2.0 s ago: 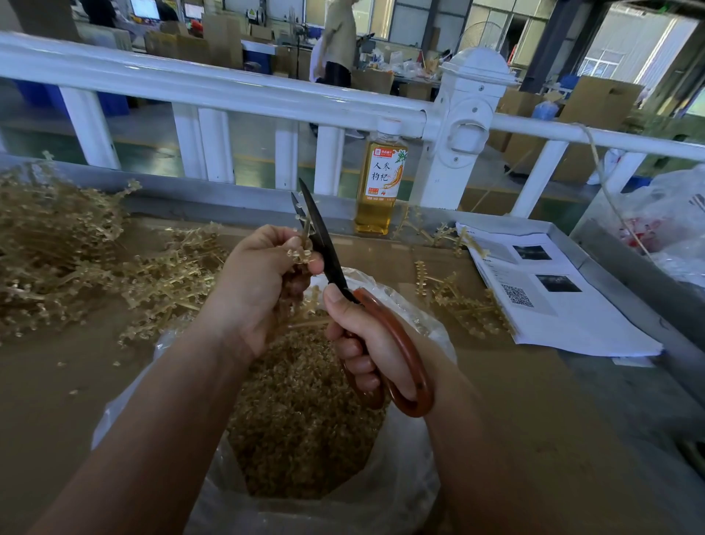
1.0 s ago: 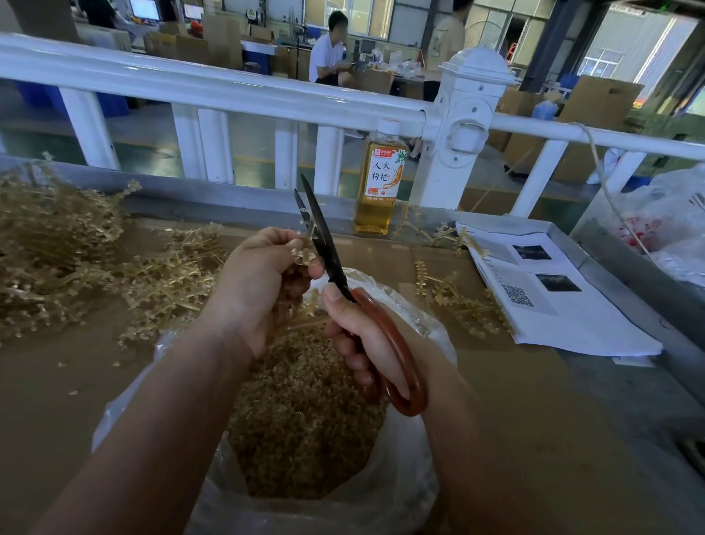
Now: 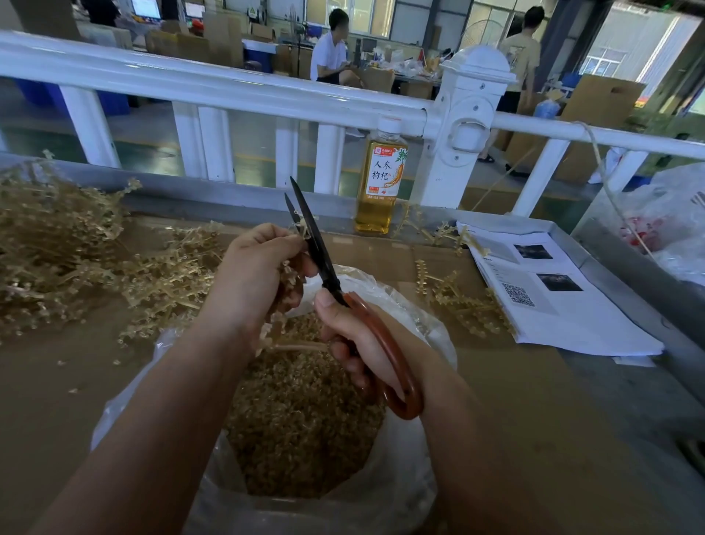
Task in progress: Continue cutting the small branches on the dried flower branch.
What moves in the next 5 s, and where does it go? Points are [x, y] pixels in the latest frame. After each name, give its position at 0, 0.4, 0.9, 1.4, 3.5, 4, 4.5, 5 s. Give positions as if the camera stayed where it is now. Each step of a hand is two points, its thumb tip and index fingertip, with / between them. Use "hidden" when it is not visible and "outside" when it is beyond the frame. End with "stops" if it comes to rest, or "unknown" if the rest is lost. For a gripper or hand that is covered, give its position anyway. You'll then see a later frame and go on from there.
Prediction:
golden dried flower branch: [289, 281] [298, 280] [295, 279] [291, 280] [304, 293] [306, 292] [306, 294] [297, 300]
left hand: [301, 236]/[309, 250] [310, 236]/[320, 251] [310, 238]/[322, 251] [308, 237]/[322, 250] [301, 227]/[309, 242] [304, 227]/[312, 242] [303, 225]/[311, 239] [297, 222]/[309, 241]
right hand: [307, 282]/[319, 332] [308, 281]/[318, 331] [312, 284]/[324, 334] [311, 283]/[322, 334] [307, 280]/[318, 332] [312, 273]/[321, 324] [313, 272]/[327, 310] [315, 272]/[318, 325]

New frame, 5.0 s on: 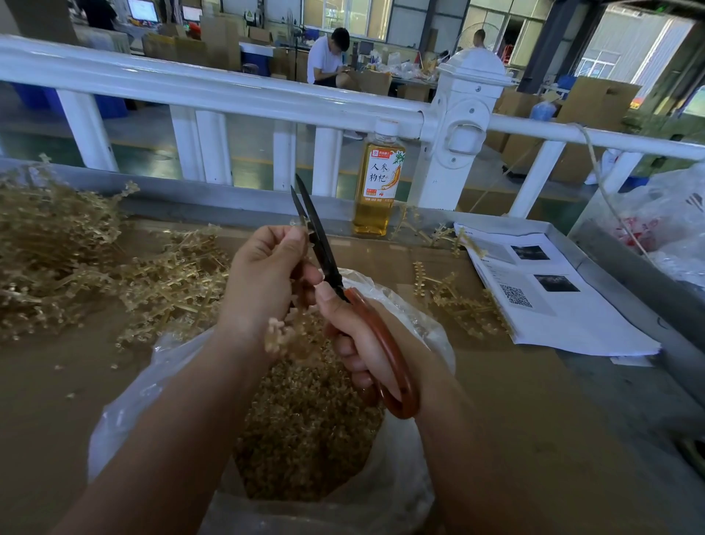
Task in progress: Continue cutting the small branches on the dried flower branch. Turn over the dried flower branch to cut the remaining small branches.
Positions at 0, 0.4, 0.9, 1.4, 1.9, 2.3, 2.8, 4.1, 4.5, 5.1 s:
red-handled scissors: [343, 295] [348, 292] [353, 290] [353, 291] [353, 289] [355, 287] [376, 276] [431, 268] [429, 273] [416, 273]
golden dried flower branch: [297, 303] [310, 289] [318, 296] [313, 299] [321, 297] [321, 294] [313, 298] [310, 287] [353, 263] [346, 251]
left hand: [297, 225]/[309, 244] [302, 230]/[312, 244] [310, 233]/[321, 251] [308, 236]/[321, 245] [314, 236]/[328, 241] [313, 238]/[330, 241] [310, 236]/[322, 242] [304, 232]/[342, 279] [359, 282]/[374, 295] [352, 267]/[366, 272]
right hand: [315, 275]/[318, 328] [312, 275]/[322, 321] [318, 270]/[328, 318] [317, 274]/[320, 327] [324, 268]/[328, 304] [324, 270]/[319, 312] [340, 257]/[338, 305] [373, 264]/[396, 266] [365, 273]/[389, 265] [349, 279]/[377, 267]

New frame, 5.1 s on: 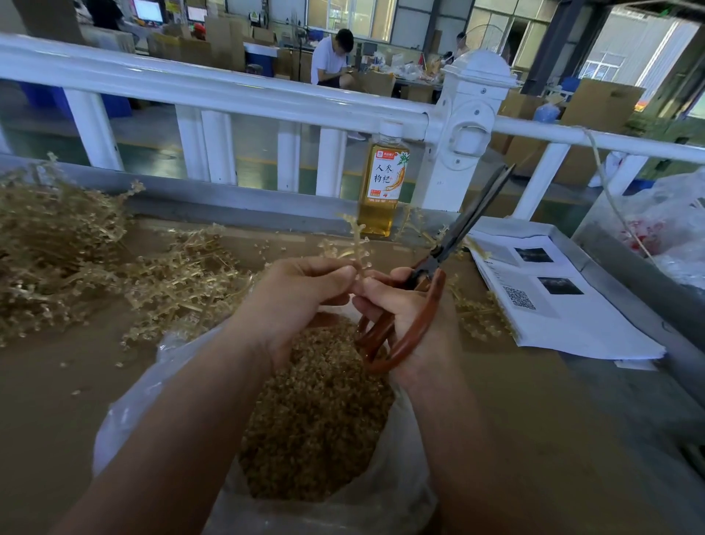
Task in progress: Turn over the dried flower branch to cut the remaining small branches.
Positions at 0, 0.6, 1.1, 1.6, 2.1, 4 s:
red-handled scissors: [420, 276] [415, 271] [412, 270] [358, 286] [342, 303] [341, 308]
golden dried flower branch: [350, 253] [345, 246] [317, 228] [288, 211] [272, 206] [265, 208]
left hand: [356, 269]/[369, 274] [357, 281]/[353, 269] [333, 255]/[324, 246] [305, 231]/[303, 227] [291, 226]/[282, 219] [282, 222]/[286, 229]
right hand: [353, 280]/[381, 269] [352, 271]/[374, 274] [358, 256]/[358, 285] [329, 271]/[328, 316] [311, 289]/[322, 325] [307, 289]/[309, 330]

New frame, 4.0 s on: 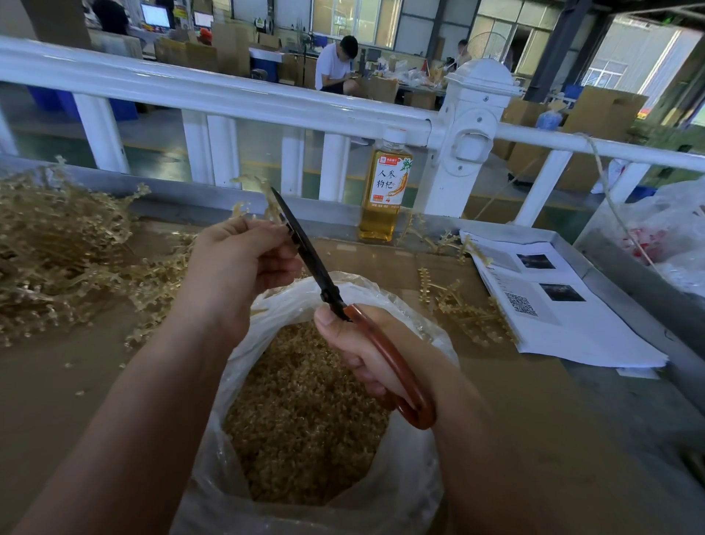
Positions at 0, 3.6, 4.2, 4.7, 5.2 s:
red-handled scissors: [342, 312] [348, 303] [344, 302] [346, 299] [349, 297]
golden dried flower branch: [268, 212] [297, 229] [301, 225] [307, 228] [316, 230]
left hand: [284, 226]/[288, 233] [298, 223]/[305, 242] [303, 229]/[304, 240] [309, 234]/[313, 244] [320, 243]/[322, 238]
right hand: [308, 293]/[309, 334] [314, 293]/[321, 339] [309, 285]/[323, 332] [313, 284]/[323, 338] [316, 279]/[323, 331]

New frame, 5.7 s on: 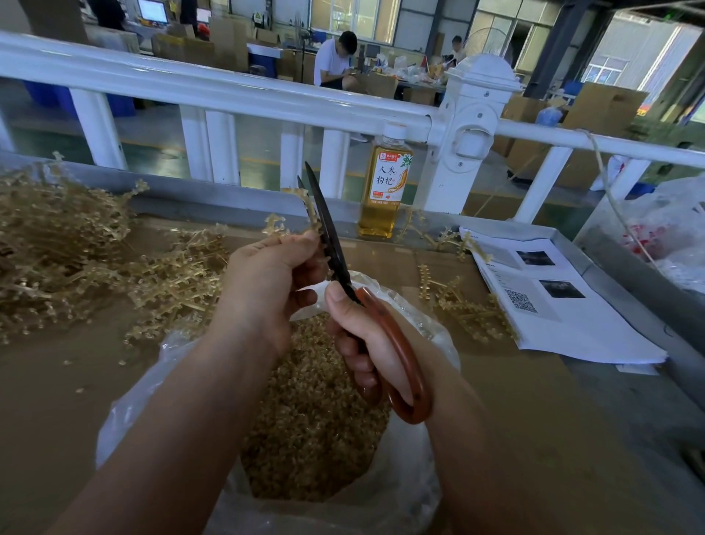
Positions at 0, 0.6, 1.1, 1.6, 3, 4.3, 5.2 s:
red-handled scissors: [352, 296] [349, 298] [345, 300] [343, 302] [337, 306] stops
golden dried flower branch: [314, 225] [307, 227] [286, 227] [299, 242] [292, 259] [291, 261] [281, 270]
left hand: [316, 237]/[322, 241] [307, 216]/[298, 270] [302, 227]/[320, 213] [300, 214]/[323, 228] [299, 237]/[300, 249] [292, 230]/[290, 236] [304, 236]/[313, 254]
right hand: [323, 278]/[330, 329] [316, 284]/[320, 327] [316, 294]/[317, 336] [311, 289]/[316, 331] [304, 290]/[312, 330] [321, 299]/[318, 339] [309, 296]/[312, 334]

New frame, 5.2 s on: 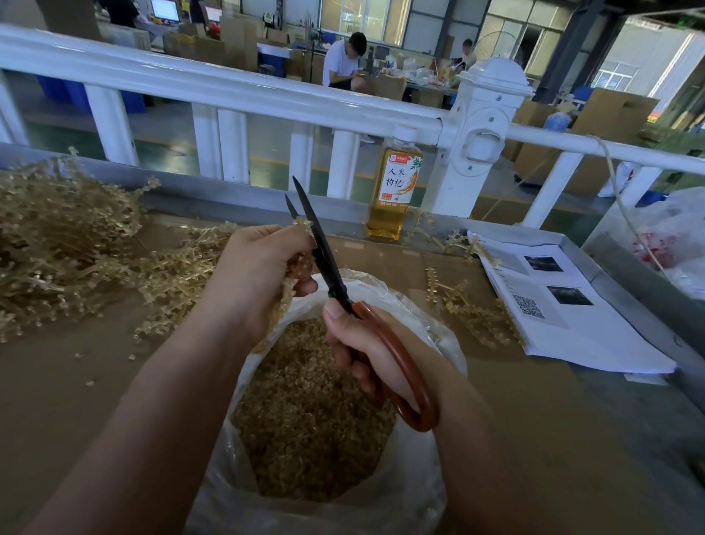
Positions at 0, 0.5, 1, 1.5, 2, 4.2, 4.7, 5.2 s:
left hand: [316, 237]/[325, 256] [317, 236]/[329, 257] [314, 236]/[314, 249] [305, 231]/[308, 245] [308, 233]/[302, 256] [312, 234]/[311, 251] stops

